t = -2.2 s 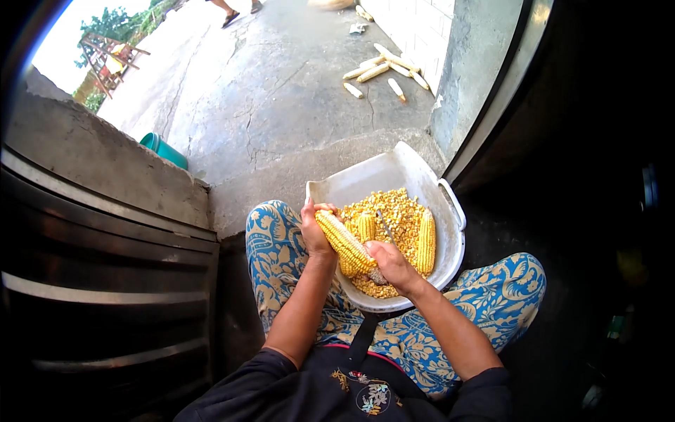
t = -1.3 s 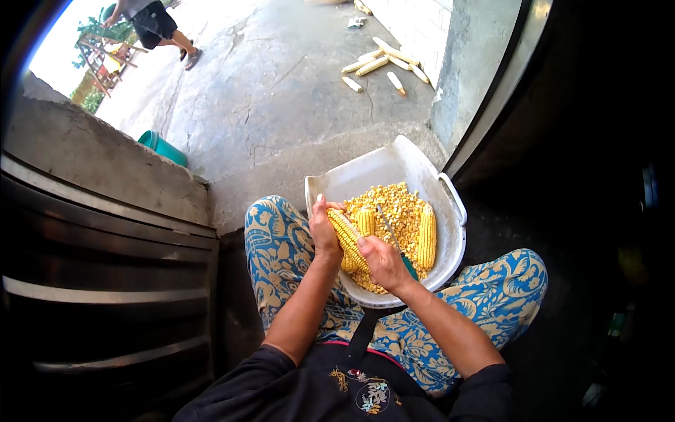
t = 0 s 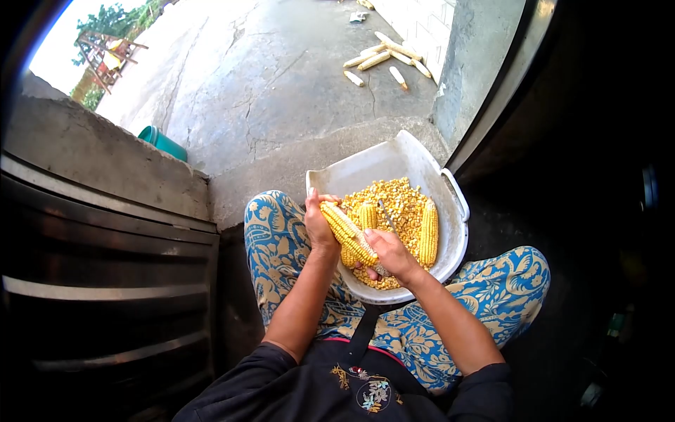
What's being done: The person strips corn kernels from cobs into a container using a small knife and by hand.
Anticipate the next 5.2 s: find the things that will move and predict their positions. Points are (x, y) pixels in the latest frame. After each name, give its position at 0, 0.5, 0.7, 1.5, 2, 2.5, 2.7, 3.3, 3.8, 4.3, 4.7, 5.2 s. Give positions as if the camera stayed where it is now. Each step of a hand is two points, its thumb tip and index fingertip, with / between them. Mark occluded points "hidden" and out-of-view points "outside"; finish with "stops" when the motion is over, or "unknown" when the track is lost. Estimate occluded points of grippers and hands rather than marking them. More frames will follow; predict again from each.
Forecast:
partly shelled yellow corn cob: (349, 234) (359, 240) (359, 240) (370, 252) (374, 251) (376, 255) (377, 257) (378, 252) (382, 257) (380, 254) (382, 256) (380, 259)
left hand: (308, 191)/(327, 202) (330, 194)/(347, 207) (329, 193)/(351, 207) (349, 197)/(364, 213) (353, 199)/(367, 213) (359, 200)/(376, 215) (359, 199)/(374, 219) (361, 202)/(378, 210) (369, 202)/(386, 200) (364, 200)/(389, 208) stops
right hand: (363, 234)/(357, 245) (357, 235)/(361, 241) (365, 228)/(366, 237) (366, 227)/(367, 243) (375, 217)/(372, 237) (369, 221)/(366, 221) (368, 221)/(367, 216) (383, 210)/(363, 212) (378, 215)/(368, 225) (384, 208)/(364, 219) (373, 214)/(363, 221) (379, 214)/(366, 218)

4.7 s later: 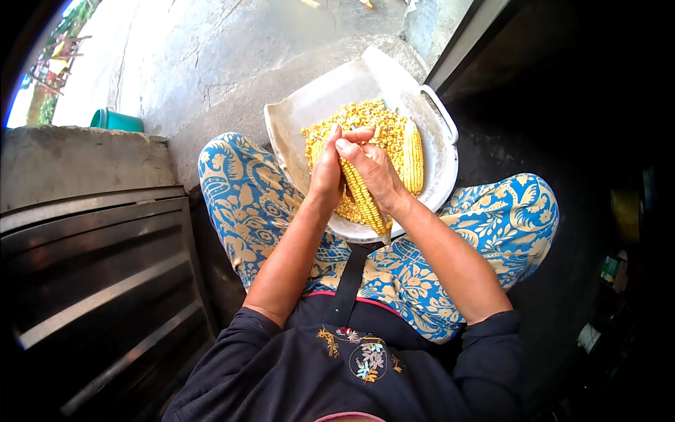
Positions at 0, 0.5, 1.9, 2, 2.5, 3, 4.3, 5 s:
partly shelled yellow corn cob: (362, 190) (359, 194) (355, 197) (355, 197) (357, 198) (357, 197) (346, 186) (335, 181)
left hand: (332, 126)/(369, 133) (332, 126)/(367, 136) (325, 126)/(351, 144) (327, 127)/(353, 144) (330, 128)/(355, 142) (324, 128)/(348, 144) (313, 124)/(333, 146) (291, 121)/(309, 143)
right hand: (343, 142)/(333, 152) (352, 141)/(336, 147) (337, 149)/(330, 145) (338, 149)/(331, 149) (348, 147)/(335, 157) (338, 147)/(330, 140) (346, 152)/(336, 175) (335, 158)/(328, 175)

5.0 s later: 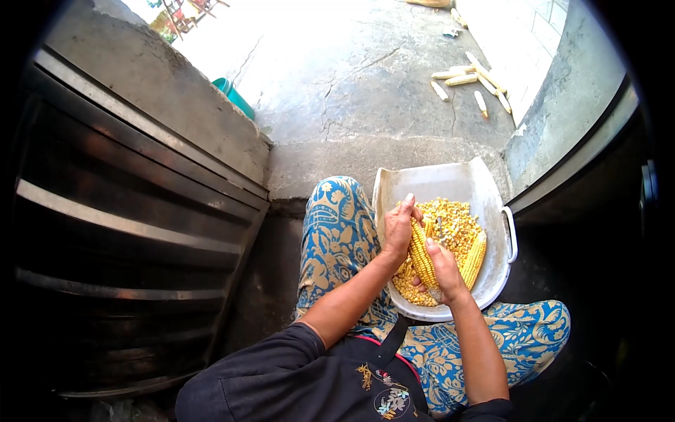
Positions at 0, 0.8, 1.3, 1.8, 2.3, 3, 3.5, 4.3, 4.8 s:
partly shelled yellow corn cob: (422, 256) (424, 256) (428, 252) (427, 251) (426, 251) (420, 242) stops
left hand: (411, 196)/(416, 219) (411, 195)/(414, 217) (425, 203)/(429, 208) (426, 210)/(425, 214) (427, 209)/(428, 213) (417, 201)/(415, 206) (418, 202)/(414, 208) (406, 193)/(406, 199) (409, 198)/(408, 204)

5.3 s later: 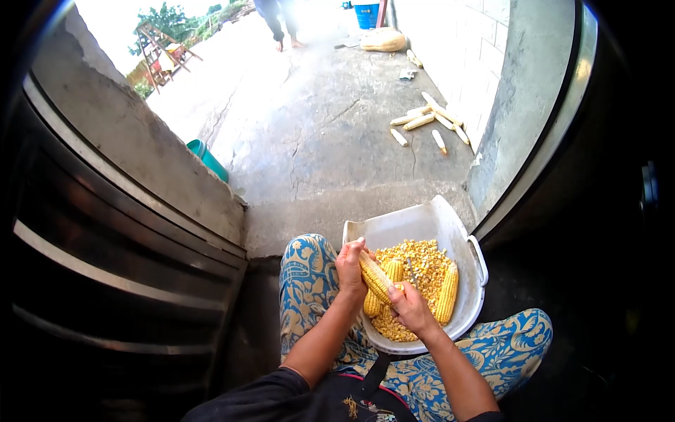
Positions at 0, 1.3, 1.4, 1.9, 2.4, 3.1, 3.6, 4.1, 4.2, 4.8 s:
right hand: (392, 287)/(389, 295) (396, 290)/(387, 296) (394, 291)/(388, 295) (401, 285)/(394, 301) (397, 285)/(389, 295) (403, 289)/(392, 297) (402, 290)/(391, 298) (387, 303)/(387, 297) (382, 307)/(384, 298) (380, 300)/(386, 296)

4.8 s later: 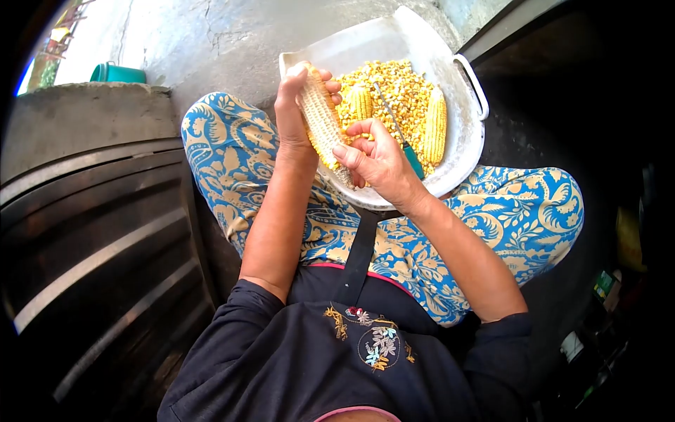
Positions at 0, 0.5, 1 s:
partly shelled yellow corn cob: (322, 122) (339, 123) (335, 121)
right hand: (337, 149)/(348, 139) (365, 128)/(348, 152) (347, 148)/(364, 150)

